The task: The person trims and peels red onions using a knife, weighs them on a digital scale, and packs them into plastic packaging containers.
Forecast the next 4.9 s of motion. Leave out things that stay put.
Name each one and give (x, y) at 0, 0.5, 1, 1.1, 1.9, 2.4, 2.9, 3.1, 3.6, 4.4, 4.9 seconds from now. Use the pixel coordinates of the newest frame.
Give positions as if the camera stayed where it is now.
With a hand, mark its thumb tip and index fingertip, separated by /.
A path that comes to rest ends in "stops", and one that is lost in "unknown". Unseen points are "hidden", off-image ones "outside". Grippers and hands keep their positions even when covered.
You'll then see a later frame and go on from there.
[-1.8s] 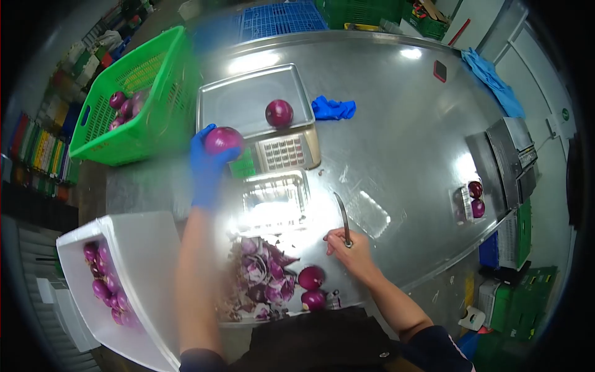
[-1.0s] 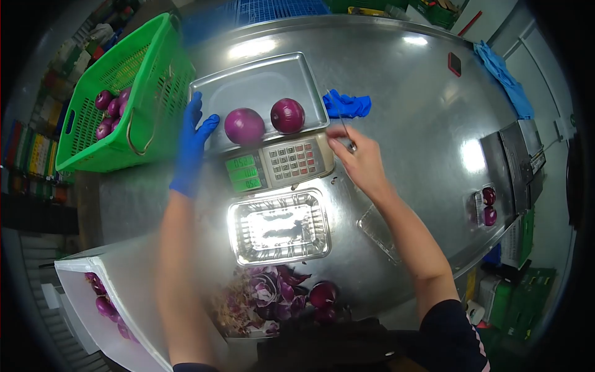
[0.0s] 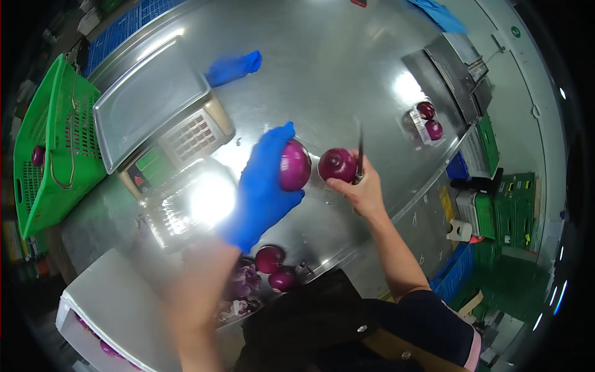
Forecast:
curved knife: (360, 153) (370, 183) (348, 170) (360, 178) (399, 147) (424, 127) (446, 121) (407, 137) (203, 240) (299, 177) (335, 194)
bright purple onion: (292, 166) (307, 172) (307, 168) (319, 164) (419, 135) (433, 116) (451, 108) (449, 111) (449, 111) hidden hidden
deep red onion: (337, 166) (336, 179) (334, 176) (343, 174) (424, 157) (444, 134) (456, 123) (455, 129) (455, 129) hidden hidden
clear plastic tray: (306, 176) (306, 176) (315, 169) (324, 167) (409, 148) (427, 127) (447, 117) stops
clear plastic tray: hidden hidden hidden hidden hidden hidden hidden hidden (185, 210) (259, 149) (316, 187)
left hand: (297, 189)/(291, 131) (293, 182)/(280, 148) (288, 184)/(276, 166) (305, 183)/(289, 158) (354, 253)/(354, 225) (326, 244)/(315, 222) (293, 254)/(280, 233) (261, 266)/(241, 243) (199, 271)/(170, 253) outside outside/(133, 367)
right hand: (326, 184)/(344, 153) (357, 182)/(366, 162) (346, 190)/(349, 172) (352, 187)/(356, 171) (404, 166)/(410, 148) (431, 140)/(431, 130) (442, 128)/(456, 119) (401, 145)/(405, 133) (233, 237)/(214, 223) (291, 177)/(292, 164) (332, 201)/(339, 181)

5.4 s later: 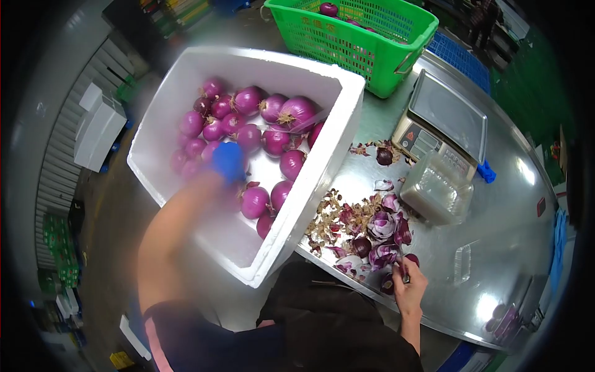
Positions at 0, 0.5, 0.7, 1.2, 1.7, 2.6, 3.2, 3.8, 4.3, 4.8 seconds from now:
curved knife: (403, 266) (397, 253) (396, 259) (377, 269) (377, 273) (376, 279) (384, 279) (397, 269) hidden hidden
large purple onion: (255, 202) (266, 173) (338, 250) (368, 268) (371, 264) (356, 280) (355, 266) (368, 274) (412, 270) (470, 277)
left hand: (243, 180)/(236, 156) (265, 183)/(257, 126) (336, 251)/(339, 201) (375, 289)/(375, 234) (378, 270)/(361, 230) (338, 258)/(368, 266) (353, 262)/(350, 246) (379, 286)/(359, 245) (408, 294)/(406, 241) (401, 309)/(417, 265)
right hand: (396, 270)/(401, 260) (384, 266)/(393, 253) (391, 276)/(395, 259) (387, 283)/(403, 272) (400, 265)/(405, 266) (385, 290)/(402, 280) (394, 287)/(405, 280) (391, 289)/(405, 250) (408, 290)/(416, 253) (466, 274)/(479, 274)

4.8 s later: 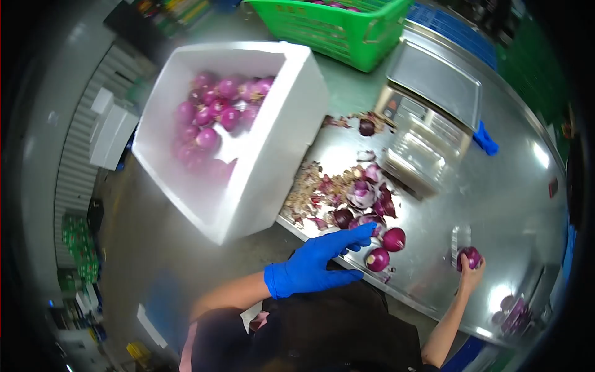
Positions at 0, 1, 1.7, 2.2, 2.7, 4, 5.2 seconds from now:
curved knife: hidden (345, 245) (333, 229) (327, 239) (343, 241) (365, 211) (332, 237)
purple onion: hidden (248, 180) (235, 189) (311, 239) (319, 225) (316, 239) (322, 229)
left hand: (355, 277)/(370, 226) (237, 192)/(251, 159) (224, 214)/(241, 140) (308, 258)/(323, 204) (306, 207)/(332, 214) (308, 241)/(326, 219) (327, 251)/(319, 200)
right hand: (465, 255)/(481, 256) (337, 240)/(339, 235) (325, 241)/(337, 228) (341, 247)/(361, 246) (352, 254)/(370, 249) (348, 246)/(348, 234) (341, 251)/(362, 245)

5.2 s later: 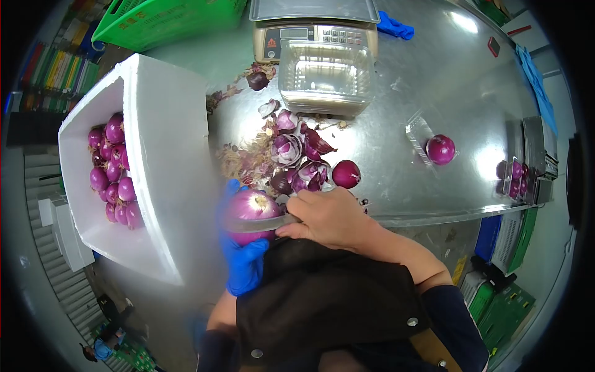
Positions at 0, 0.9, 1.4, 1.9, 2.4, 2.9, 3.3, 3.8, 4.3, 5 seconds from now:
curved knife: (263, 224) (272, 227) (400, 165) (458, 182) (484, 177) (501, 174) (510, 184) hidden hidden (509, 174)
clear plastic tray: (424, 140) (424, 140) (424, 140) (424, 140) (431, 145) (494, 177) (502, 187) stops
large purple onion: (440, 150) (440, 150) (440, 150) (440, 150) (451, 157) (503, 191) (503, 195) (503, 198) hidden hidden
purple onion: (254, 218) (256, 230) (314, 195) (426, 130) (434, 135) (496, 170) (505, 180) stops
left hand: (265, 244)/(232, 192) (274, 256)/(233, 201) (348, 222)/(310, 155) (432, 144)/(440, 116) (429, 144)/(426, 119) (437, 190)/(437, 164) (396, 197)/(397, 174) (428, 177)/(424, 168) (439, 148)/(439, 150) (437, 156)/(435, 156)
right hand: (281, 234)/(302, 213) (289, 237)/(308, 220) (388, 168)/(404, 152) (452, 170)/(468, 164) (436, 164)/(451, 141) (494, 185)/(508, 177) (502, 192)/(516, 187) (518, 165)/(523, 162) (518, 168)/(520, 173) (505, 184)/(517, 177)

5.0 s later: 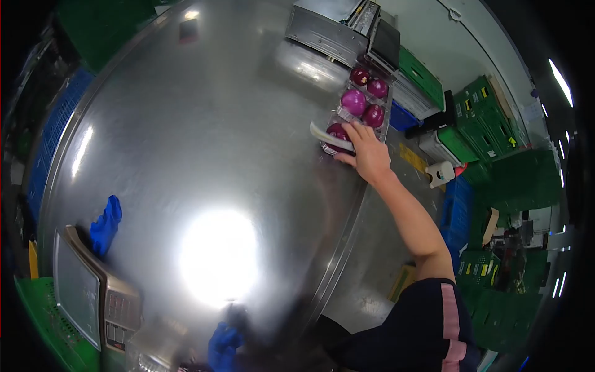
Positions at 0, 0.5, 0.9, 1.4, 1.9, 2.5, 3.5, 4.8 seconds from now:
curved knife: (333, 139) (325, 155) (364, 214) hidden hidden (341, 139) outside (282, 360)
dark maroon onion: (360, 76) (360, 76) (360, 76) (360, 76) (358, 73) (330, 164) outside (268, 362)
left hand: (234, 346)/(236, 335) outside/(233, 369) outside (278, 335)/(278, 327) (288, 280)/(279, 270) (333, 250)/(291, 204) outside outside/(242, 361)
right hand: (343, 155)/(346, 127) (337, 168)/(341, 140) (360, 223)/(364, 217) (384, 95)/(386, 78) (353, 82)/(364, 68) (334, 156)/(331, 155) outside outside/(256, 355)

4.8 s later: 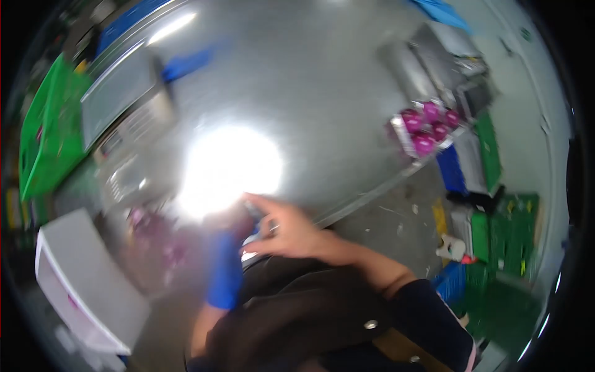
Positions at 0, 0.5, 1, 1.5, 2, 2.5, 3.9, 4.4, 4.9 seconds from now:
curved knife: (260, 217) (414, 128) (457, 101) (472, 141) (396, 154) (167, 199) (216, 139) (220, 192) (131, 300)
dark maroon onion: (240, 223) (434, 95) (445, 100) (447, 102) (447, 102) (447, 102) hidden hidden hidden
clear plastic tray: hidden hidden hidden hidden hidden hidden (206, 131) (211, 194) (131, 242)
purple onion with dry stem: hidden hidden hidden hidden hidden hidden hidden (84, 309) (125, 300)
left hand: (218, 233)/(219, 206) (304, 206)/(289, 180) (324, 185)/(306, 168) (325, 195)/(314, 181) (320, 210)/(315, 191) (260, 246)/(249, 222) (119, 309)/(111, 302) (83, 304)/(76, 298) (131, 316)/(114, 285)
right hand: (246, 243)/(243, 197) (426, 97)/(436, 93) (450, 99)/(459, 103) (468, 134)/(467, 139) (444, 110)/(444, 111) (190, 198)/(168, 180) (219, 160)/(228, 161) (204, 193)/(221, 179) (134, 303)/(141, 286)

